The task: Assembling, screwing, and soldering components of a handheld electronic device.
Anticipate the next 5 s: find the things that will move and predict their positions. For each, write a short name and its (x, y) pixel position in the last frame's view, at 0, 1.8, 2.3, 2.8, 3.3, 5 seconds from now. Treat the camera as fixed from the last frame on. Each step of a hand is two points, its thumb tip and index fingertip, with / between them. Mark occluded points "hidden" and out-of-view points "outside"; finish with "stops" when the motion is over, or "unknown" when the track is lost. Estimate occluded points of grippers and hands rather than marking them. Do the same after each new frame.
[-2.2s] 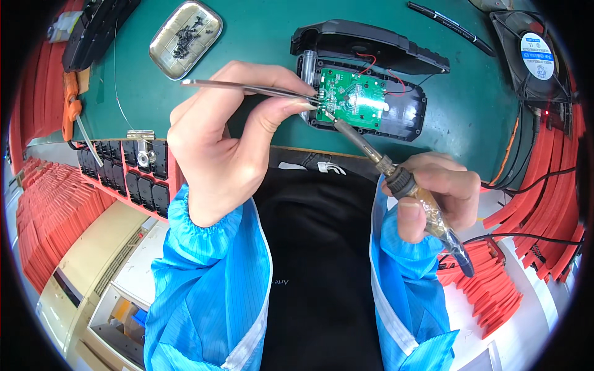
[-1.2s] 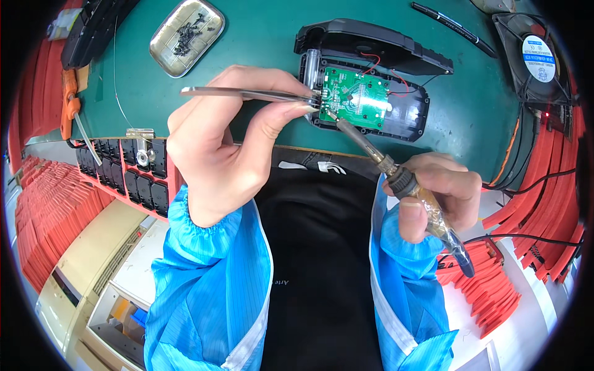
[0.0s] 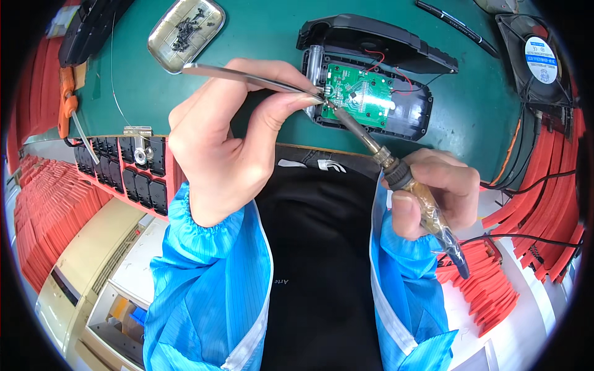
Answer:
right hand: (391, 198)/(424, 169) (385, 206)/(421, 175) (393, 200)/(426, 173) (407, 207)/(436, 174) (407, 207)/(435, 173) unknown

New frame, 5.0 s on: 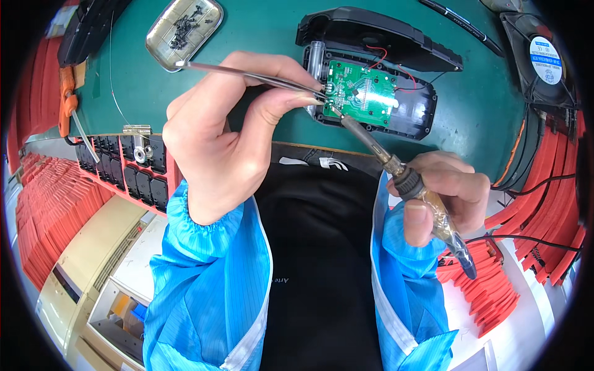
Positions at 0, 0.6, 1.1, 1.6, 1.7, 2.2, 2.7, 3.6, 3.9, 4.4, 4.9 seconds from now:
metal tweezers: (252, 77) (250, 67) (249, 66) (248, 65) (250, 64) (225, 69) (207, 84) (205, 84) (181, 77) (426, 202) (485, 86)
soldering iron: hidden (405, 181) (401, 173) (407, 178) (404, 173) (426, 185) (541, 193) hidden hidden hidden hidden

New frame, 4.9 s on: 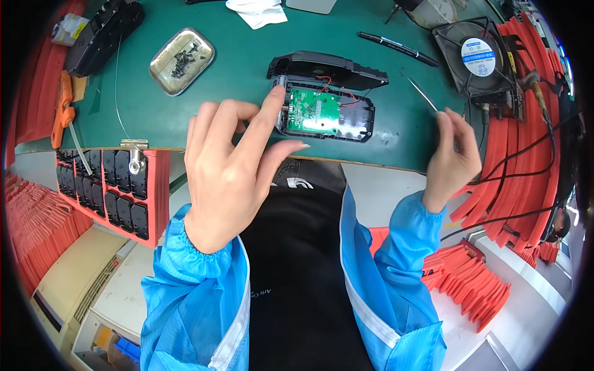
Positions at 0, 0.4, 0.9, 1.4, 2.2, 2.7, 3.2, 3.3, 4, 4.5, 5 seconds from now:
black plastic back cover: (329, 70) (326, 68) (334, 82) (326, 98) (329, 111) (330, 101) (325, 108) (326, 105) (317, 96) (294, 81) (303, 86)
device housing with green circuit board: (324, 113) (325, 112) (325, 113) (321, 123) (327, 133) (328, 118) (328, 128) (330, 125) (323, 109) hidden hidden
black electric screwdriver: outside outside outside outside outside outside outside outside (501, 30) outside outside
left hand: (287, 144)/(279, 96) (291, 138)/(284, 87) (293, 139)/(286, 89) (294, 139)/(282, 96) (295, 146)/(279, 94) (293, 127)/(305, 78) (308, 138)/(319, 65) (307, 146)/(315, 66) (310, 126)/(310, 68) (297, 112)/(304, 62) (299, 110)/(301, 77)
right hand: (446, 116)/(449, 111) (381, 79)/(376, 64) (372, 108)/(373, 101) (367, 131)/(378, 121) (354, 145)/(359, 120) (347, 130)/(346, 88) (359, 119)/(348, 80) (359, 115)/(358, 70) unknown

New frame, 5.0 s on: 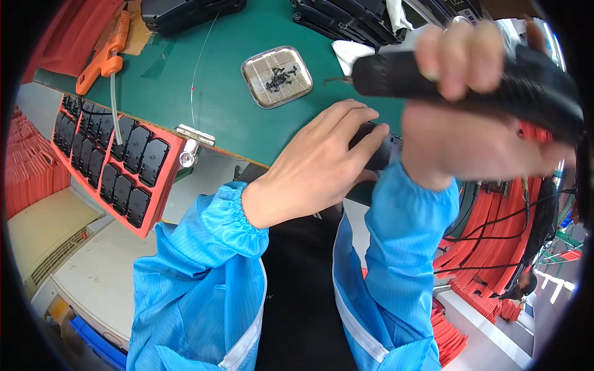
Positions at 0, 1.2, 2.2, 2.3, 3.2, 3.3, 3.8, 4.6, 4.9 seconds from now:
black electric screwdriver: (464, 82) (478, 182) (473, 125) (472, 124) (479, 126) (481, 124) (479, 124) (482, 124) (460, 58)
left hand: (356, 158)/(370, 135) (349, 145)/(354, 134) (356, 171)/(365, 137) (356, 170)/(364, 136) (357, 171)/(365, 137) (357, 171)/(365, 137) (358, 169)/(366, 135) (356, 167)/(369, 135) (356, 165)/(377, 126)
right hand: (570, 183)/(532, 34) (541, 259)/(548, 171) (485, 105)/(471, 46) (481, 99)/(472, 41) (534, 164)/(482, 42) (546, 216)/(484, 43) (546, 215)/(490, 47) (514, 129)/(522, 71) (515, 5)/outside

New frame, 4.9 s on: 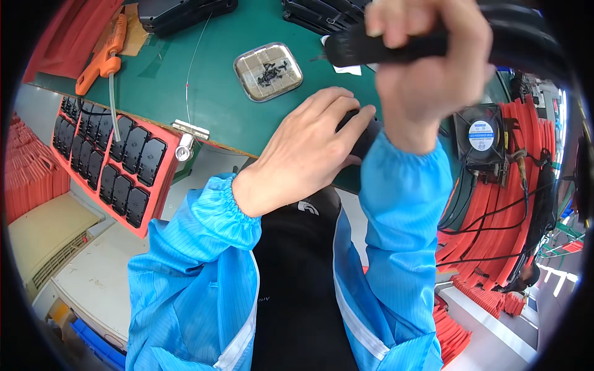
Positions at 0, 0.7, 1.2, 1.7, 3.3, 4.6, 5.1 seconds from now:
black plastic back cover: (364, 134) (353, 126) (362, 134) stops
black electric screwdriver: (441, 39) (416, 36) (471, 148) (466, 156) (466, 173) (469, 175) (461, 179)
left hand: (349, 155)/(368, 115) (343, 151)/(361, 118) (335, 123)/(335, 109) (330, 127)/(330, 120) (346, 151)/(366, 118) (342, 146)/(353, 134) (346, 153)/(362, 111)
right hand: outside (497, 24)/outside (537, 198)/(542, 125) (531, 208)/(535, 136) (492, 200)/(514, 128) (515, 221)/(529, 161) (481, 195)/(504, 121)

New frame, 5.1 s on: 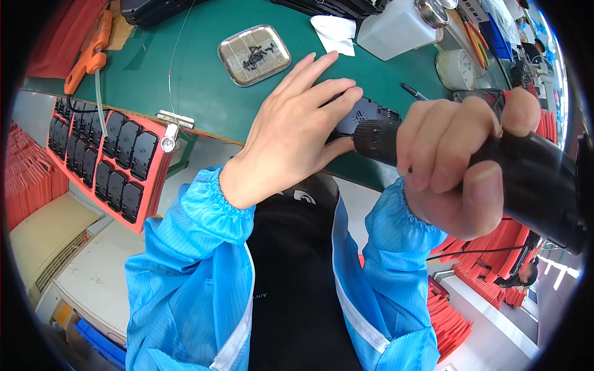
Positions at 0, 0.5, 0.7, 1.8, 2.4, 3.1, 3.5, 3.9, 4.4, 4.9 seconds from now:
black plastic back cover: (360, 116) (360, 114) (360, 114) (361, 114) (359, 112) (361, 123) (342, 104) (352, 118) stops
black electric screwdriver: (469, 165) (464, 161) (463, 164) (466, 159) (460, 162) (482, 85) outside (419, 19) (472, 138) (467, 138)
left hand: (341, 139)/(357, 94) (339, 137)/(358, 96) (339, 136)/(357, 96) (333, 137)/(364, 97) (341, 136)/(357, 97) (342, 144)/(368, 96) (335, 132)/(355, 99) (341, 133)/(352, 103) (333, 112)/(332, 97) (332, 114)/(334, 104)
right hand: (492, 184)/(516, 98) (429, 137)/(470, 96) (431, 126)/(469, 111) (538, 262)/(494, 99) (453, 143)/(472, 99) (567, 113)/(549, 75) outside outside (545, 184)/(553, 108) (536, 189)/(550, 111)

